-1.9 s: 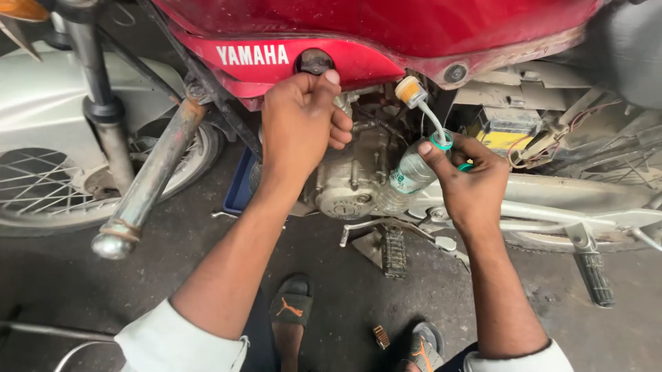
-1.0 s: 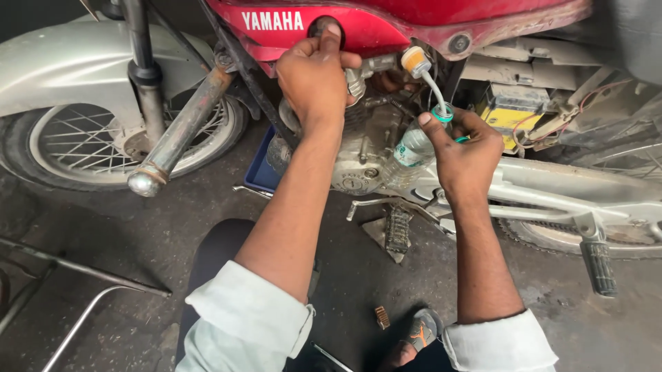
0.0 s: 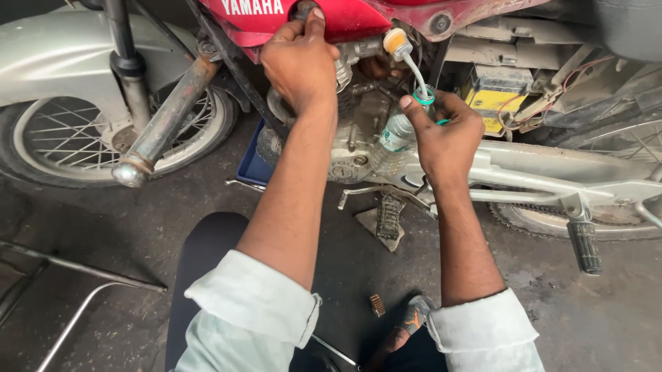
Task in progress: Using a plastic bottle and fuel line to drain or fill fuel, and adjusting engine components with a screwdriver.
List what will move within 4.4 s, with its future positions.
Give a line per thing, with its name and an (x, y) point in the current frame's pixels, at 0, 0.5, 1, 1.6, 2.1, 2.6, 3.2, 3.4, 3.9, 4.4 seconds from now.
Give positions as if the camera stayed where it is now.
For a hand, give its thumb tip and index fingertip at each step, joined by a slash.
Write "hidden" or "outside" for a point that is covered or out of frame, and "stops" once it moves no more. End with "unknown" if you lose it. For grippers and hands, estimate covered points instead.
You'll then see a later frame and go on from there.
clear plastic bottle: (399, 130) (401, 134) (401, 137) (403, 141) (404, 140) (402, 142) (402, 142) (404, 142) (408, 146) (405, 141)
green bottle cap: (443, 122) (440, 125) (440, 128) (439, 128) (437, 130) (433, 131) (428, 135) (427, 136) (428, 138) (437, 139)
fuel valve knob: (304, 10) (307, 10) (308, 14) (314, 20) (312, 16) hidden hidden hidden hidden (308, 36)
left hand: (319, 10)/(324, 25) (319, 12)/(317, 36) (319, 15)/(311, 44) (327, 24)/(330, 43) (328, 15)/(323, 43) (313, 34)/(317, 23) (287, 51)/(286, 42) (283, 50)/(278, 43) (284, 47)/(279, 41) (416, 169)/(398, 105)
right hand: (405, 101)/(423, 97) (405, 105)/(425, 98) (404, 108)/(425, 101) (408, 108)/(428, 106) (406, 112)/(427, 107) (403, 112)/(426, 105) (399, 115)/(424, 106) (400, 115)/(425, 106) (405, 120)/(429, 109) (408, 114)/(433, 105)

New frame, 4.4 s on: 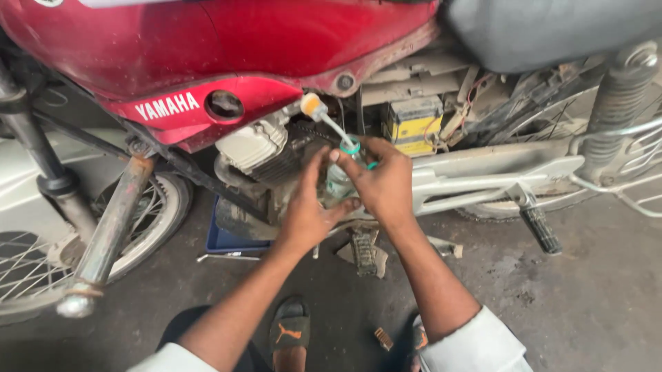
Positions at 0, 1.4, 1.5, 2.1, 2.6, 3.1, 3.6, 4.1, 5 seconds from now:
clear plastic bottle: (339, 180) (318, 181) (318, 177) (318, 164) (311, 167) (319, 165) (316, 164) (314, 159) (329, 174)
green bottle cap: (372, 165) (312, 175) stops
left hand: (357, 202)/(323, 148) (326, 193)/(335, 157) (327, 192)/(334, 154) (327, 188)/(327, 148) (322, 188)/(319, 142) (329, 181)/(329, 142) (329, 178)/(325, 142) (324, 173)/(322, 139) (313, 190)/(332, 141)
right hand: (334, 155)/(355, 140) (349, 193)/(351, 179) (372, 177)/(376, 171) (184, 108)/(211, 112) (184, 109)/(200, 117) (193, 99)/(207, 115) (192, 100)/(211, 115) (190, 108)/(211, 114) (324, 187)/(351, 142)

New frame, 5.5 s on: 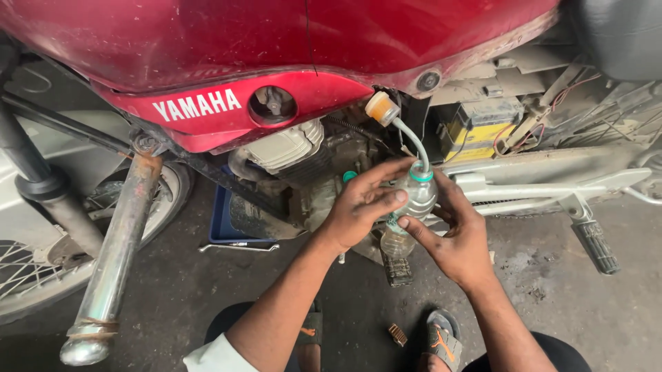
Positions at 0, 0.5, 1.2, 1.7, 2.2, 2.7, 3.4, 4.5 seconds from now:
clear plastic bottle: (410, 204) (410, 205) (405, 210) (400, 211) (400, 207) (401, 201) (403, 194) (398, 196)
left hand: (403, 197)/(413, 161) (408, 198)/(410, 161) (416, 173)/(417, 169) (408, 176)/(412, 173) (407, 181)/(416, 171) (406, 198)/(407, 150) (408, 211)/(410, 162) (401, 213)/(406, 158)
right hand: (403, 222)/(431, 168) (400, 223)/(429, 171) (388, 227)/(418, 179) (385, 231)/(410, 182) (386, 229)/(415, 180) (392, 224)/(419, 177) (397, 212)/(428, 170) (392, 214)/(430, 163)

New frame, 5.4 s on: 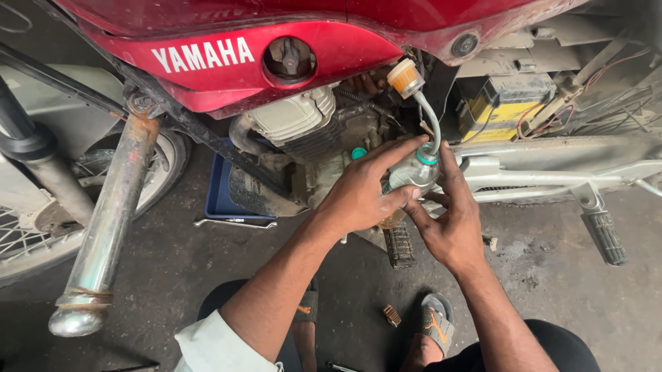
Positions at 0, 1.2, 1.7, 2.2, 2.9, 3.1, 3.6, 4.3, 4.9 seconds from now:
clear plastic bottle: (411, 178) (416, 175) (415, 175) (417, 176) (416, 178) (410, 169) (406, 165) (404, 180) (403, 181)
left hand: (416, 194)/(423, 134) (420, 193)/(420, 137) (419, 194)/(418, 139) (422, 192)/(423, 137) (420, 193)/(422, 140) (413, 184)/(408, 140) (402, 181)/(403, 134) (406, 195)/(408, 142) (406, 196)/(404, 144)
right hand: (403, 201)/(447, 143) (406, 194)/(450, 143) (406, 203)/(450, 148) (409, 201)/(464, 145) (408, 209)/(450, 152) (405, 198)/(446, 152) (404, 193)/(447, 141) (394, 204)/(435, 150) (391, 206)/(434, 150)

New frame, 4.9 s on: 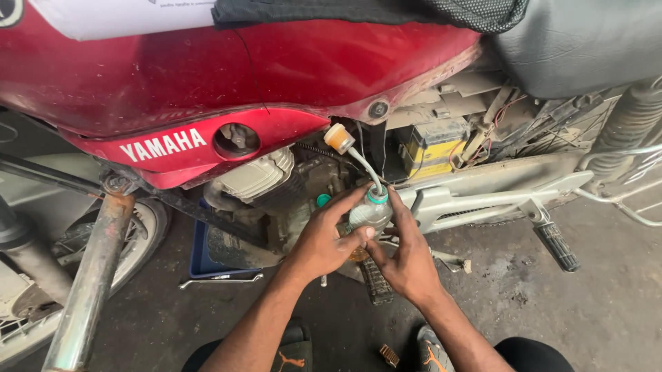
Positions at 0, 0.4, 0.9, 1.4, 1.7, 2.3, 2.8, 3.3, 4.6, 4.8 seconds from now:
clear plastic bottle: (369, 216) (369, 216) (370, 216) (369, 216) (370, 216) (369, 216) (368, 216) (360, 211) (371, 199) (372, 200)
green-handled screwdriver: hidden hidden hidden hidden hidden (323, 286) (323, 286) (323, 286) (323, 286) (322, 272)
left hand: (373, 230)/(366, 184) (373, 230)/(368, 184) (371, 230)/(368, 184) (372, 230)/(368, 184) (371, 229)/(367, 183) (372, 229)/(366, 183) (373, 234)/(368, 182) (365, 226)/(360, 176) (383, 216)/(370, 162) (401, 221)/(383, 164)
right hand: (363, 240)/(393, 186) (363, 241)/(392, 188) (362, 240)/(393, 187) (362, 241)/(392, 186) (362, 240)/(393, 186) (361, 242)/(392, 186) (362, 236)/(391, 185) (382, 252)/(380, 249) (321, 299)/(320, 285) (328, 324)/(327, 308)

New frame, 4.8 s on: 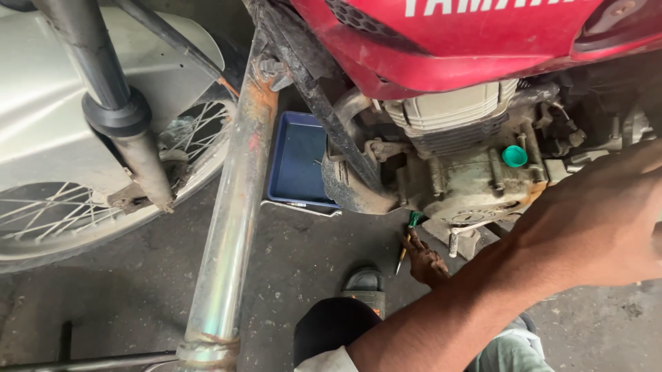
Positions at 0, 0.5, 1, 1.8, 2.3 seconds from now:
green-handled screwdriver: (407, 241) (414, 229) (420, 241) (445, 301) (470, 361)
right hand: (405, 298)/(404, 281) (406, 342)/(405, 323) (398, 351)/(398, 333) (408, 293)/(406, 284) (451, 351)/(444, 309)

